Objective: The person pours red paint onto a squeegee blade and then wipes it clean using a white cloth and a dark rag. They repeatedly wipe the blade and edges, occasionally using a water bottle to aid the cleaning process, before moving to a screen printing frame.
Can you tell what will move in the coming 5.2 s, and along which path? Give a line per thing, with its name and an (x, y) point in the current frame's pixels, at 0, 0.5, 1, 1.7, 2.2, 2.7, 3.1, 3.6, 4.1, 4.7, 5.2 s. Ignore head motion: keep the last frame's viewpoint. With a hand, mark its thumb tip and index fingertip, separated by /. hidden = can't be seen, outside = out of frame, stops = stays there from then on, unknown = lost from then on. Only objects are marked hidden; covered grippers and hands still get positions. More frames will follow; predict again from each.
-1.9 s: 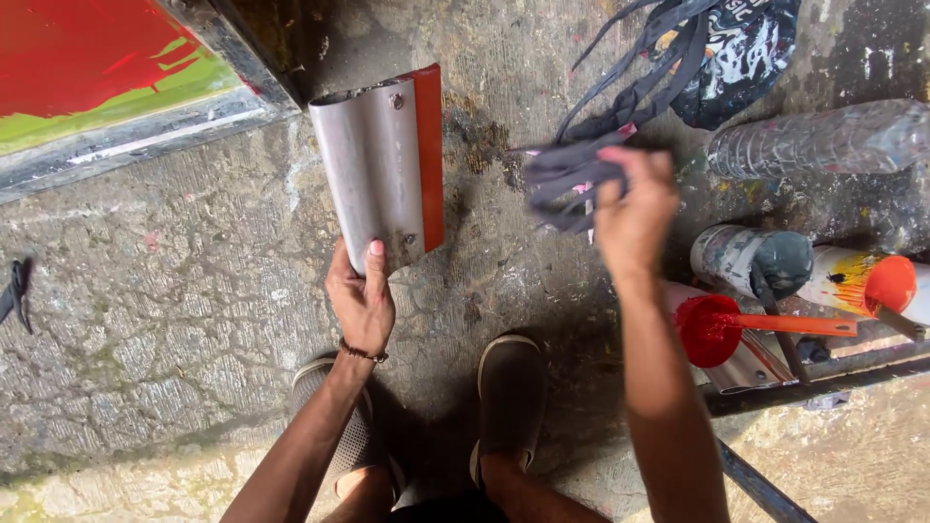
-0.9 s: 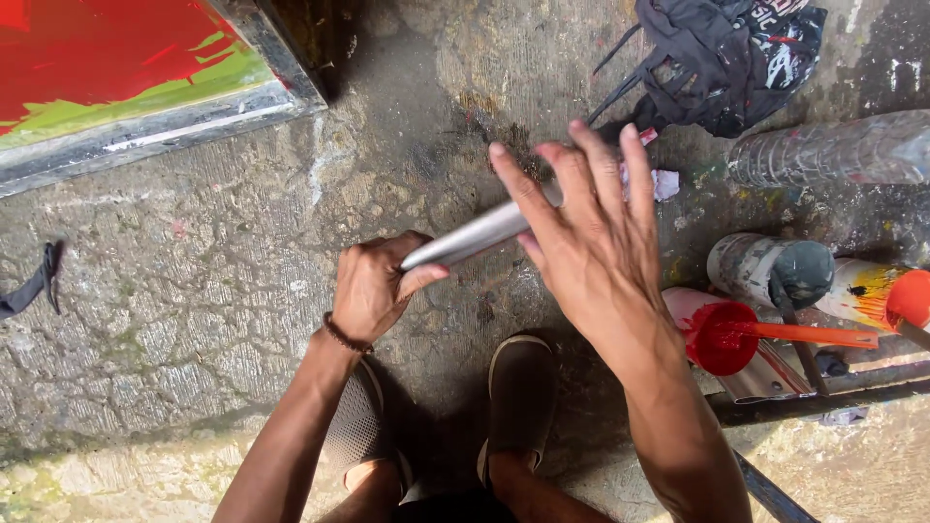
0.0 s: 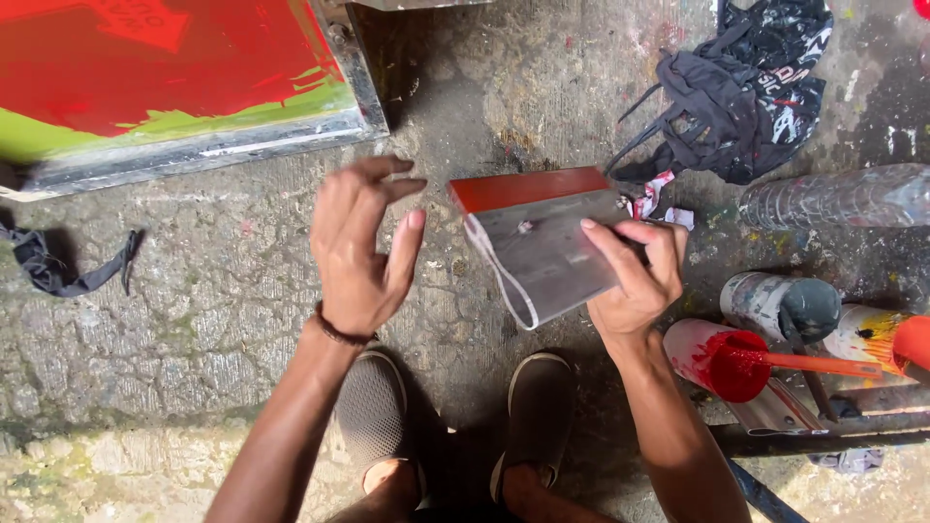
large metal squeegee with orange-red blade: (545, 244) outside outside hidden hidden hidden hidden hidden hidden hidden hidden
screen frame with red paint on green mesh: (167, 70) (167, 70) outside hidden hidden hidden hidden hidden hidden hidden hidden
left hand: (416, 211)/(421, 183) outside outside unknown
right hand: (586, 232)/(587, 225) (572, 54)/(588, 41) outside/(481, 44) unknown

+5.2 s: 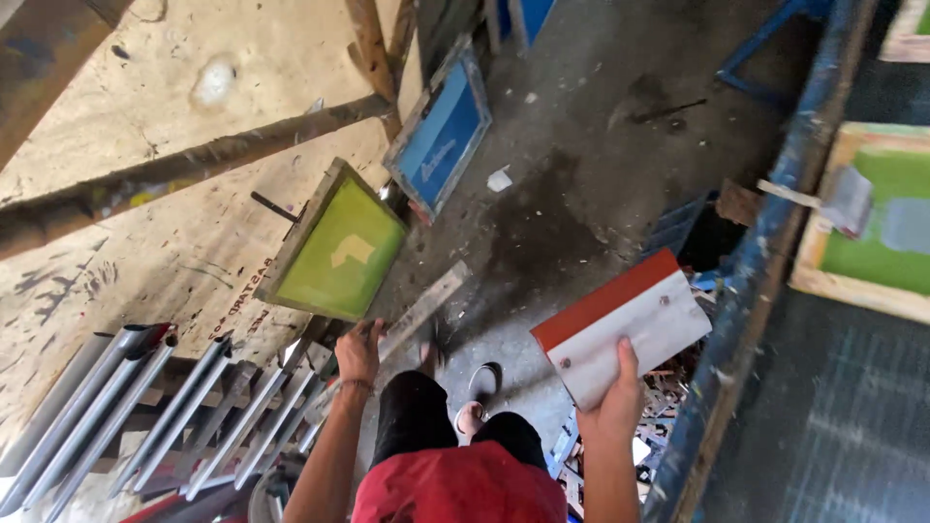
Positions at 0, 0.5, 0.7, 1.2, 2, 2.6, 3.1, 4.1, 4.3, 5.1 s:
large metal squeegee with orange-red blade: (622, 328) (557, 215) (554, 196) (553, 196) (520, 211) (519, 222) (610, 313) outside (806, 520) (806, 520)
screen frame with red paint on green mesh: (389, 341) (365, 292) (354, 294) (354, 259) (353, 253) (374, 244) (374, 244) (374, 244) hidden hidden
left hand: (380, 323)/(382, 333) (355, 272)/(354, 279) (348, 269)/(346, 275) (317, 247)/(320, 252) (313, 234)/(319, 244) (327, 249)/(331, 254) (466, 276)/(470, 282) (595, 277)/(587, 289) (608, 242)/(603, 253) (819, 129)/(816, 124)
right hand: (624, 343)/(617, 335) (548, 205)/(549, 216) (541, 181)/(551, 194) (537, 177)/(549, 209) (505, 192)/(524, 220) (502, 212)/(515, 224) (606, 308)/(602, 323) outside (771, 483)/outside (824, 294)/(849, 324)

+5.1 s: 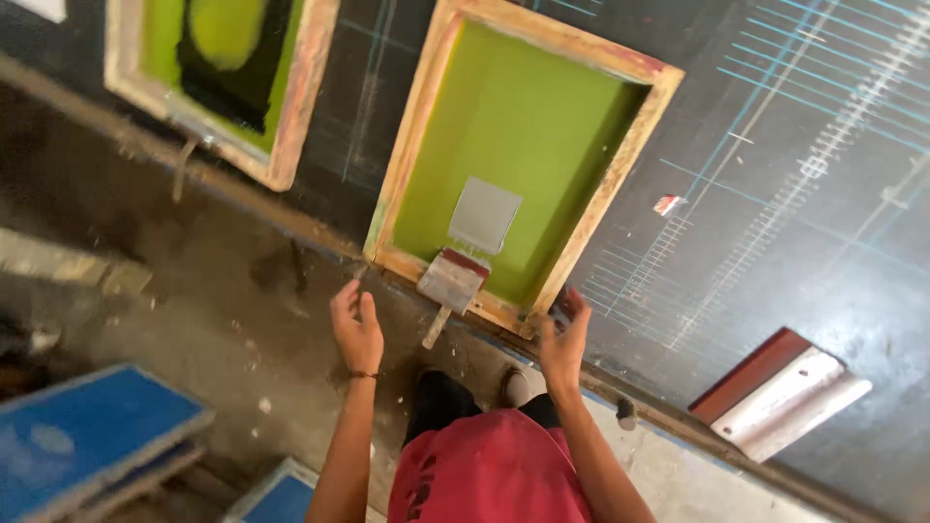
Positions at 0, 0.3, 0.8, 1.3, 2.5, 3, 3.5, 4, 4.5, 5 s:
wooden screen frame with green mesh and gray square: (516, 157) (516, 157) (516, 157) (500, 163) (824, 238) (733, 240) (647, 228) (890, 293) outside outside
small metal squeegee with dark red blade: (453, 279) (453, 279) (453, 279) (449, 283) (678, 404) (660, 396) (604, 368) (713, 427) outside outside
small red and white scrap of tape: (667, 205) (667, 205) (687, 217) (554, 298) (898, 511) (834, 447) (737, 390) outside outside outside
left hand: (367, 295)/(358, 284) (371, 248)/(358, 230) (370, 246)/(359, 229) (364, 217)/(363, 218) (535, 296)/(562, 252) (529, 320)/(539, 283) (515, 308)/(505, 281) (688, 402)/(641, 258) outside/(821, 348) outside/(871, 400)
right hand: (545, 312)/(575, 292) (608, 253)/(635, 254) (686, 210)/(684, 222) (558, 304)/(553, 308) (891, 522)/outside (828, 455)/(824, 460) (736, 395)/(734, 397) outside outside outside

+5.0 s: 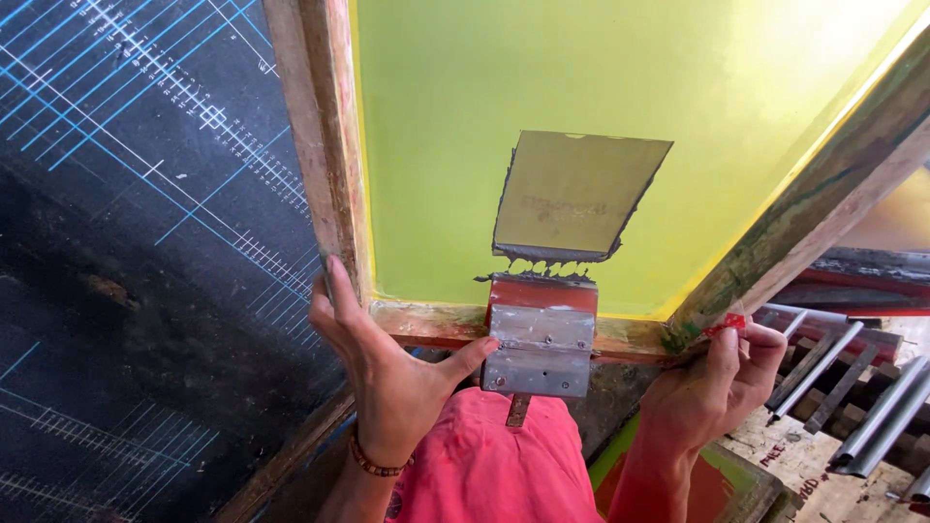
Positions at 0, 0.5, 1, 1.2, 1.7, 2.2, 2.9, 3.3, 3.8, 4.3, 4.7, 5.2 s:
wooden screen frame with green mesh and gray square: (589, 102) (520, 90) (301, 159) (256, 225) (271, 250) (281, 246) (268, 250) (269, 253) (266, 249) (258, 266) stops
small metal squeegee with dark red blade: (539, 334) (509, 330) (397, 321) (387, 333) (384, 337) (390, 326) (378, 342) stops
small red and white scrap of tape: (731, 323) (695, 297) (499, 220) (442, 234) (431, 244) (478, 288) (452, 314) (454, 310) (462, 313) (529, 281) (576, 241) (644, 148)
left hand: (496, 341)/(329, 266) (460, 343)/(283, 292) (360, 351)/(206, 373) (354, 365)/(245, 393) (334, 385)/(269, 397) (292, 412)/(294, 401) (279, 418)/(301, 407) (276, 420)/(313, 422) (279, 414)/(300, 407) (353, 383)/(342, 376) (567, 264)/(562, 239) (626, 154)/(611, 117)
right hand: (731, 330)/(732, 343) (694, 305)/(697, 318) (496, 226)/(500, 232) (443, 238)/(446, 242) (432, 246)/(434, 250) (478, 274)/(480, 279) (465, 284)/(449, 319) (464, 283)/(453, 320) (461, 294)/(481, 327) (536, 288)/(520, 269) (582, 238)/(583, 241) (660, 127)/(670, 129)

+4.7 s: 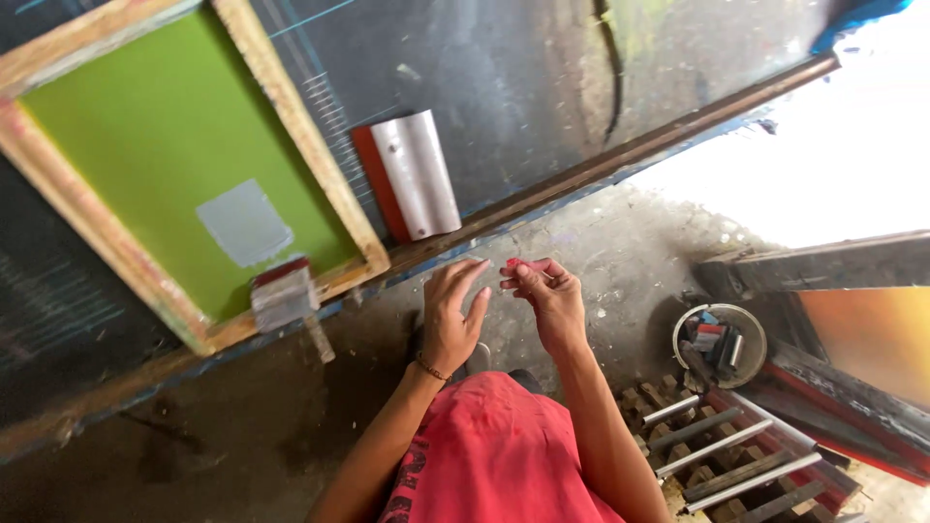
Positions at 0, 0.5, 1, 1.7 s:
small red and white scrap of tape: (516, 266) (628, 197) hidden hidden
left hand: (485, 285)/(487, 259) (598, 196)/(596, 152) (745, 80)/(743, 86) (890, 16)/(888, 7)
right hand: (519, 265)/(521, 269) (652, 181)/(663, 187) (836, 79)/(864, 65) outside

